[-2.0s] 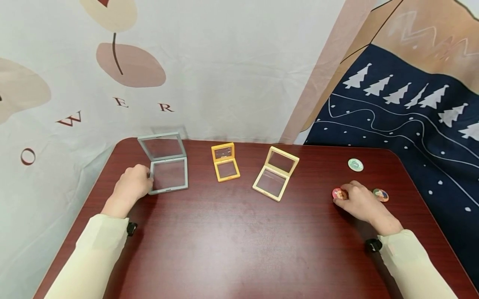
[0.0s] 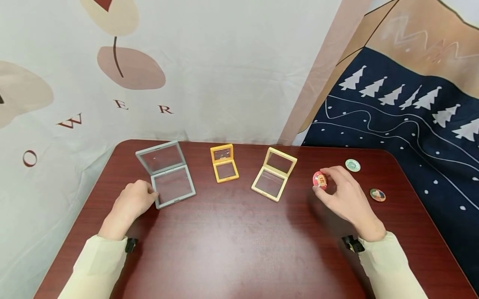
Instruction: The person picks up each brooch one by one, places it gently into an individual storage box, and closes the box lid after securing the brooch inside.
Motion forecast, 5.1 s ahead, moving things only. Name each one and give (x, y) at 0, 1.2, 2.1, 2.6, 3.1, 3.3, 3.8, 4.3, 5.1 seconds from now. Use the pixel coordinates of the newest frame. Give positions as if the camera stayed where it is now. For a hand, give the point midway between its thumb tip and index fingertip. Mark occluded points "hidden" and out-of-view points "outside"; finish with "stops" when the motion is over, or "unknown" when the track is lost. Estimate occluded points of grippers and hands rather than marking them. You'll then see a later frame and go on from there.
gray hinged storage box: (168, 173) (172, 182) (176, 189) (179, 194) (182, 199) stops
round red brooch: (320, 180) (291, 180) (258, 184) (237, 194) (220, 201) (213, 203) (193, 210) (190, 215) (189, 215)
left hand: (146, 198) (148, 208) (152, 216) (154, 220) (157, 225) (157, 225) (157, 228) stops
right hand: (312, 181) (283, 181) (249, 185) (229, 195) (212, 203) (204, 204) (185, 212) (183, 218) (184, 208)

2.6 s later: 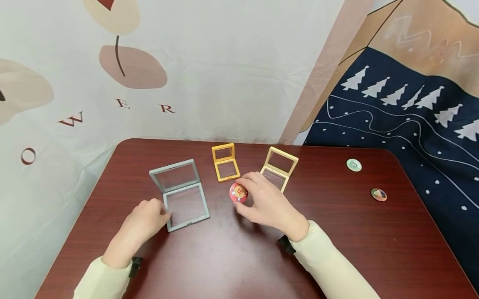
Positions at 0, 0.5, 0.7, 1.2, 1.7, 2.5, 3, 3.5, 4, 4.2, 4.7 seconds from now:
gray hinged storage box: (181, 193) (184, 198) (184, 199) (183, 199) (183, 201) (184, 202) (186, 202) (186, 204) (187, 208) (186, 210) (187, 212)
round red brooch: (239, 194) (221, 201) (215, 202) (195, 209) (191, 214) stops
left hand: (156, 219) (159, 224) (159, 224) (159, 227) stops
right hand: (230, 194) (214, 202) (206, 203) (187, 211) (185, 217) (185, 207) (193, 171) (189, 177) (191, 189) (191, 193) (196, 206)

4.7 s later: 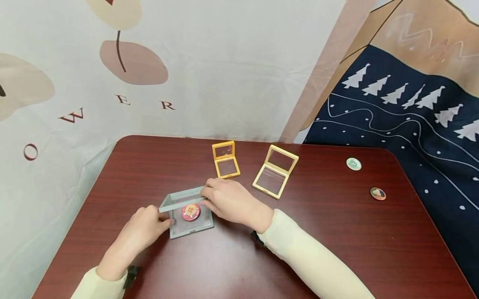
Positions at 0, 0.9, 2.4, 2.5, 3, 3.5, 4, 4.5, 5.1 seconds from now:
left hand: (159, 227) (161, 224) (160, 238) (160, 238) (159, 238) (160, 238) (159, 239) (158, 237) (166, 211)
right hand: (196, 203) (203, 223) (220, 210) (231, 204) (286, 186) (317, 181) (344, 181) (362, 185) (368, 191)

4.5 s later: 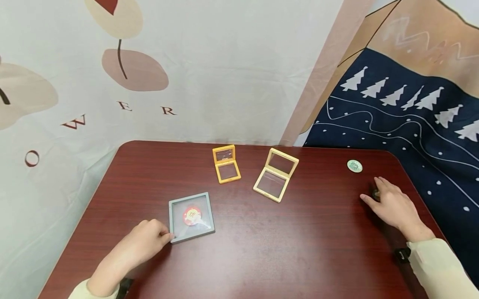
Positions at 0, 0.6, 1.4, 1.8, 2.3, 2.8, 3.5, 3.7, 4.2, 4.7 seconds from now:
small orange hinged storage box: (226, 164) (226, 164) (226, 164) (226, 164) (227, 164) (227, 166) (230, 173) (230, 175) (232, 180) (233, 182)
round dark multicolored brooch: (376, 194) (377, 193) (378, 194) (378, 194) (375, 191) (370, 187) (357, 179) (348, 176) (319, 171) (294, 170)
left hand: (159, 242) (167, 215) (200, 166) (210, 173) (212, 176) (213, 180) (213, 188) (215, 190) (217, 194) (213, 194)
right hand: (363, 187) (369, 193) (372, 194) (372, 197) (368, 194) (363, 188) (350, 181) (340, 179) (311, 173) (285, 171)

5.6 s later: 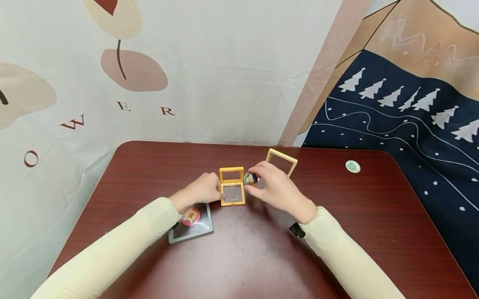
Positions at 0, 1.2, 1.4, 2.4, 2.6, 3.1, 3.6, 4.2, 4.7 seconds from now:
round dark multicolored brooch: (250, 179) (231, 192) stops
left hand: (212, 198) (210, 197) (211, 198) (211, 199) (212, 199) (211, 197) (212, 199) (209, 197) (203, 194)
right hand: (241, 181) (223, 195) (222, 195) (234, 167) (231, 168) (232, 174) (234, 183) (233, 192) (233, 197)

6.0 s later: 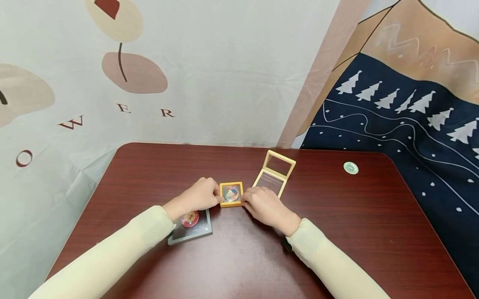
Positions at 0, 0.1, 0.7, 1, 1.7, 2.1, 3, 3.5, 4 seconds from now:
left hand: (213, 202) (213, 202) (213, 202) (213, 202) (213, 203) (213, 202) (214, 202) (214, 197) (233, 181)
right hand: (235, 205) (235, 205) (236, 207) (236, 203) (266, 180) (296, 164) (331, 157) (337, 161) (340, 161)

